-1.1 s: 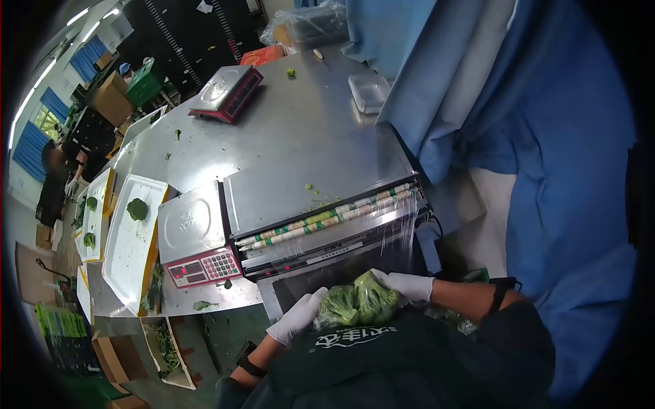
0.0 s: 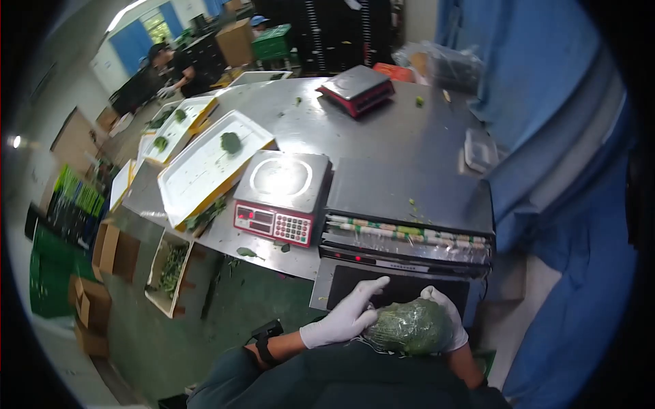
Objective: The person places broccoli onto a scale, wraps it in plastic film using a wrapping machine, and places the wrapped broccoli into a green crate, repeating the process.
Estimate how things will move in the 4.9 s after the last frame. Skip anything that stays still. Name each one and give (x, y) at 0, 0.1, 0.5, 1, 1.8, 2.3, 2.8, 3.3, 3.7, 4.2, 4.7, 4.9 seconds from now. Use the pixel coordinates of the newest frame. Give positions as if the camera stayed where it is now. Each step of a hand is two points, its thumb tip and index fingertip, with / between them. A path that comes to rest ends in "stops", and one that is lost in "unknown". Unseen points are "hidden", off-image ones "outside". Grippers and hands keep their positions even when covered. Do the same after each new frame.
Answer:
plastic-wrapped broccoli: (409, 326) (409, 321) (338, 236) (282, 169) (283, 189) (290, 188) (307, 253) (320, 264) (276, 181) (254, 168) stops
left hand: (376, 311)/(380, 283) (382, 340)/(396, 292) (328, 262)/(316, 223) (282, 188)/(272, 155) (295, 209)/(272, 180) (295, 206)/(287, 174) (312, 284)/(312, 231) (322, 295)/(328, 245) (296, 204)/(281, 171) (285, 179)/(265, 155) (324, 257)/(323, 241) (317, 242)/(315, 227)
right hand: (428, 294)/(425, 302) (428, 286)/(416, 293) (361, 289)/(353, 278) (333, 279)/(333, 274) (328, 281)/(330, 278) (340, 283)/(338, 278) (349, 292)/(346, 285) (344, 287)/(342, 282) (340, 290)/(335, 283) stops

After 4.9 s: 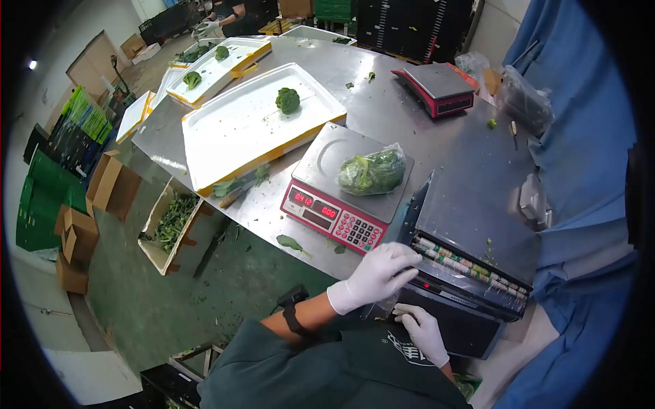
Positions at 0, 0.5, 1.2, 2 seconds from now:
plastic-wrapped broccoli: (372, 172) (372, 172) (440, 231) outside
left hand: (412, 274)/(418, 258) (386, 192)/(373, 153) (416, 249)/(414, 206) (427, 394)/(448, 383)
right hand: (404, 317)/(399, 308) (405, 316)/(401, 308) (428, 320)/(454, 284) (439, 408)/(436, 405)

